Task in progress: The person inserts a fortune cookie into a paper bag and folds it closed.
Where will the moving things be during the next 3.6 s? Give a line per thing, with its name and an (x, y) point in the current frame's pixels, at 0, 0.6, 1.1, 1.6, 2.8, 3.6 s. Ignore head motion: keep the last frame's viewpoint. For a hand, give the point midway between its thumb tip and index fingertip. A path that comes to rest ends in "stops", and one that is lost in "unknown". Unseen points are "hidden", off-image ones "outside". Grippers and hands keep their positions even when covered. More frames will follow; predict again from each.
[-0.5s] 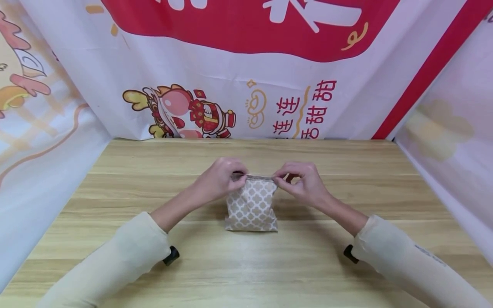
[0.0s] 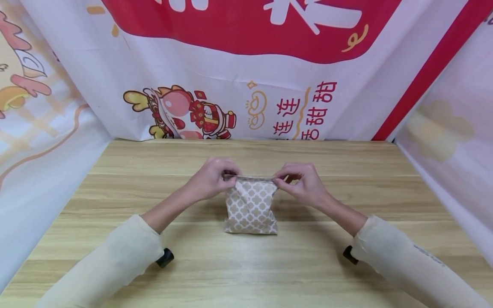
left hand: (235, 178) (230, 181) (246, 182) (253, 182) (228, 185) (232, 190)

